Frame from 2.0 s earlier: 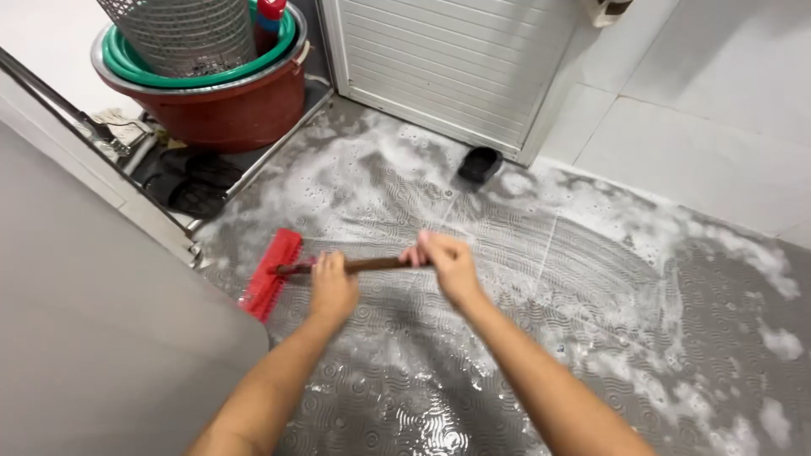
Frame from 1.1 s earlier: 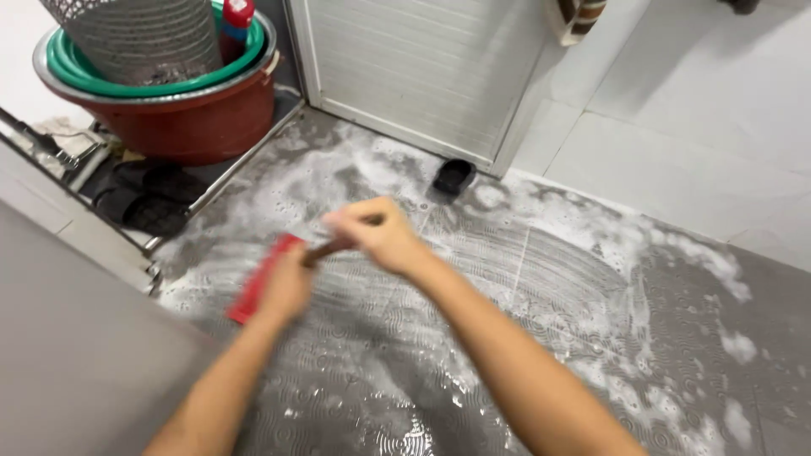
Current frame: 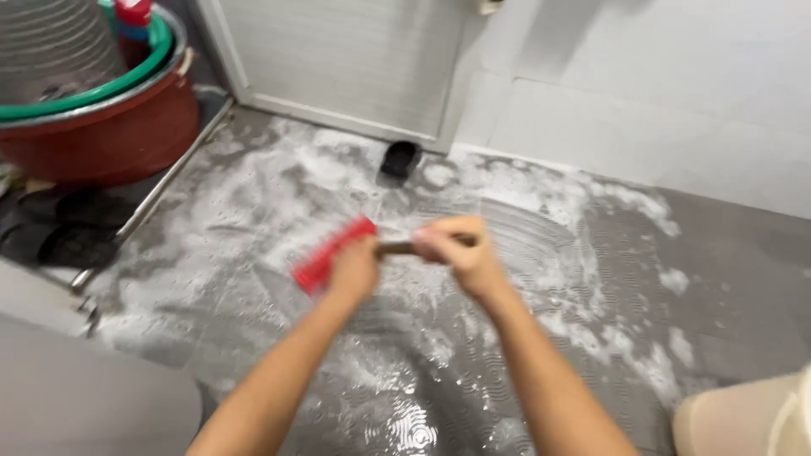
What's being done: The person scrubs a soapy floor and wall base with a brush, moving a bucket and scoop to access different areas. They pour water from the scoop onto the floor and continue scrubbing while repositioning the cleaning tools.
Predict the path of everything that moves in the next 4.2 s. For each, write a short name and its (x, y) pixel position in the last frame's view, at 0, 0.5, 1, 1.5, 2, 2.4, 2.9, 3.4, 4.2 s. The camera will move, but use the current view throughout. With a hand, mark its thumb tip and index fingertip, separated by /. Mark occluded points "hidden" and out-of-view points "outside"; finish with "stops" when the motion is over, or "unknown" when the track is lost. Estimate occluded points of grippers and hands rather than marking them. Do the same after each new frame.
red scrub brush with wooden handle: (340, 250) (533, 245) (536, 221) (521, 217) (507, 212) (525, 238) (512, 229) (498, 216) (600, 282)
left hand: (378, 258)/(377, 254) (505, 240)/(494, 211) (483, 194)/(459, 172) (470, 181)/(450, 171) (466, 190)/(445, 179) (462, 193)/(441, 181) (465, 199)/(447, 186) (465, 203)/(446, 182) (475, 200)/(459, 175)
right hand: (419, 238)/(428, 261) (555, 256)/(552, 277) (577, 228)/(563, 246) (580, 181)/(568, 198) (560, 191)/(551, 207) (606, 188)/(595, 209) (571, 198)/(559, 215) (541, 217)/(528, 231) (706, 222)/(697, 246)

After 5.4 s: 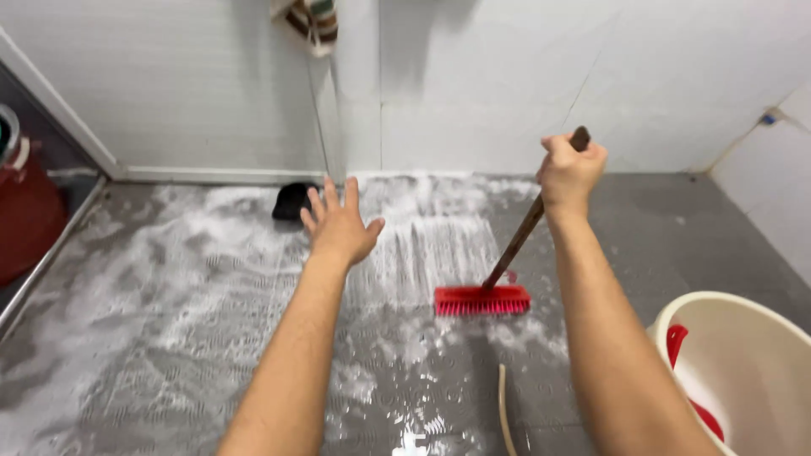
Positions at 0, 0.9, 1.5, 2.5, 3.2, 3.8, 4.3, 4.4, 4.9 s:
red scrub brush with wooden handle: (497, 275) (489, 229) (481, 207) (444, 175) (427, 197) (393, 168) (408, 187) (437, 224) (479, 249)
left hand: (381, 222)/(349, 178) (377, 219)/(345, 172) (364, 220)/(327, 174) (374, 217)/(344, 177) (356, 217)/(326, 182) (353, 221)/(325, 181) (356, 221)/(324, 178) (361, 222)/(330, 179) (397, 224)/(372, 181)
right hand: (553, 133)/(551, 150) (561, 202)/(553, 219) (553, 181)/(544, 202) (475, 177)/(473, 183) (459, 173)/(454, 189) (418, 179)/(414, 185) (452, 183)/(447, 190) (492, 180)/(485, 191) (527, 174)/(523, 190)

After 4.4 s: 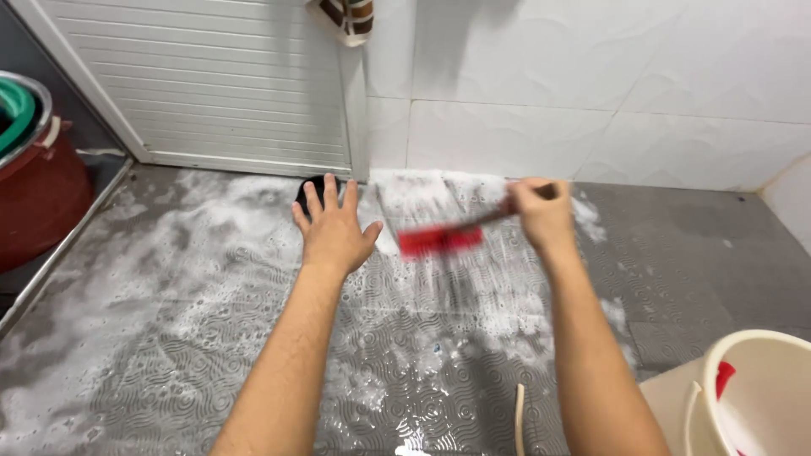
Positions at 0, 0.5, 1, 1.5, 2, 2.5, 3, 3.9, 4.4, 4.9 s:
red scrub brush with wooden handle: (456, 232) (499, 260) (509, 216) (512, 189) (506, 187) (513, 237) (529, 257) (541, 218) (619, 252) (668, 262)
cream plastic bucket: (740, 399) (740, 399) (740, 399) (740, 399) (740, 399) (740, 399) (740, 399) (740, 399) outside (762, 387)
left hand: (378, 226)/(348, 180) (415, 231)/(391, 184) (421, 226)/(397, 182) (413, 232)/(392, 186) (416, 234)/(395, 188) (445, 229)/(428, 179) (461, 233)/(448, 183) (499, 264)/(495, 217) outside/(688, 419) (601, 405)/(586, 362)
right hand: (517, 190)/(509, 201) (554, 185)/(550, 202) (541, 192)/(541, 203) (542, 211)/(539, 218) (552, 215)/(551, 216) (581, 206)/(570, 222) (616, 215)/(598, 229) (584, 251)/(577, 249) (709, 266)/(710, 262) (767, 295)/(767, 294)

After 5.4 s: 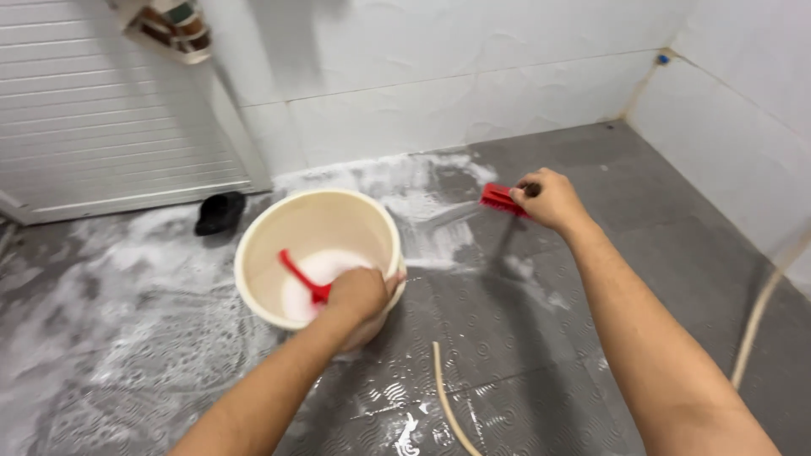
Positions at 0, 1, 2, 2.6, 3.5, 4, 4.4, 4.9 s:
red scrub brush with wooden handle: (507, 198) (485, 196) (480, 198) (498, 203) (463, 198) (456, 208) (462, 213) (479, 212)
cream plastic bucket: (321, 269) (234, 287) (234, 287) (234, 287) (230, 270) (269, 227) (308, 204) (316, 194)
red plastic water scoop: (317, 290) (259, 273) (319, 148) (279, 174) (331, 184) stops
left hand: (400, 276)/(374, 294) (239, 270)/(226, 281) (344, 189)/(335, 183) (225, 174)/(232, 193) (341, 238)/(313, 237) (348, 231)/(338, 228) (372, 229)/(359, 206) (376, 205)/(367, 173)
right hand: (513, 193)/(519, 189) (470, 210)/(478, 206) (480, 189)/(488, 188) (518, 155)/(525, 164) (503, 171)/(499, 177) (508, 160)/(501, 171) (516, 140)/(510, 153) (527, 140)/(522, 154)

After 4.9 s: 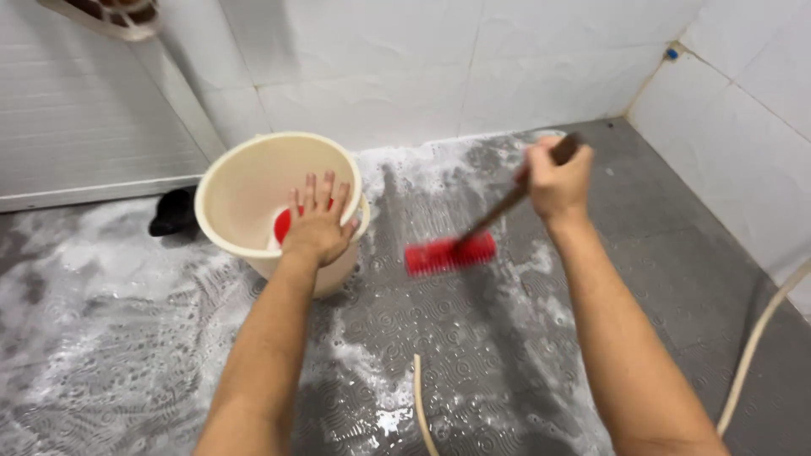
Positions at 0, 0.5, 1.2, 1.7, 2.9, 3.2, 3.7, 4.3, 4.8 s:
red scrub brush with wooden handle: (471, 237) (468, 224) (418, 204) (439, 215) (495, 204) (497, 178) (502, 192) (474, 184) (438, 180)
cream plastic bucket: (281, 212) (279, 208) (276, 204) (277, 205) (293, 206) (308, 196) (340, 193) (254, 230) (246, 233)
left hand: (355, 219)/(345, 181) (354, 216)/(344, 184) (354, 220)/(343, 184) (360, 222)/(349, 183) (355, 234)/(357, 206) (377, 222)/(372, 195) (381, 222)/(374, 200) (322, 222)/(311, 216) (416, 189)/(394, 151)
right hand: (531, 154)/(523, 171) (531, 141)/(526, 163) (466, 163)/(467, 187) (470, 178)/(478, 195) (556, 180)/(559, 192) (563, 163)/(563, 174) (551, 141)/(549, 152) (532, 125)/(529, 141) (454, 159)/(453, 168)

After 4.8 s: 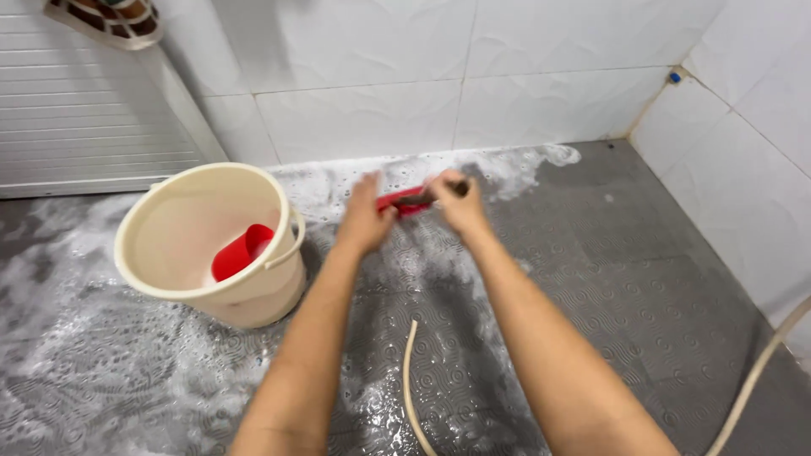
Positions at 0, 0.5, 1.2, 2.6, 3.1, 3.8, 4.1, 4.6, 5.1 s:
red scrub brush with wooden handle: (413, 200) (432, 207) (373, 206) (383, 231) (364, 223) (396, 245) (356, 231) (371, 239) (393, 222)
left hand: (394, 207)/(374, 169) (433, 220)/(432, 213) (411, 214)/(406, 204) (385, 236)/(387, 226) (384, 238)/(387, 230) (392, 253)/(393, 249) (387, 238)/(385, 235) (407, 238)/(406, 236) (422, 231)/(419, 227)
right hand: (429, 180)/(428, 189) (456, 145)/(452, 173) (425, 190)/(418, 208) (384, 202)/(383, 217) (379, 218)/(378, 235) (391, 216)/(395, 227) (373, 218)/(371, 228) (404, 212)/(403, 231) (420, 219)/(420, 236)

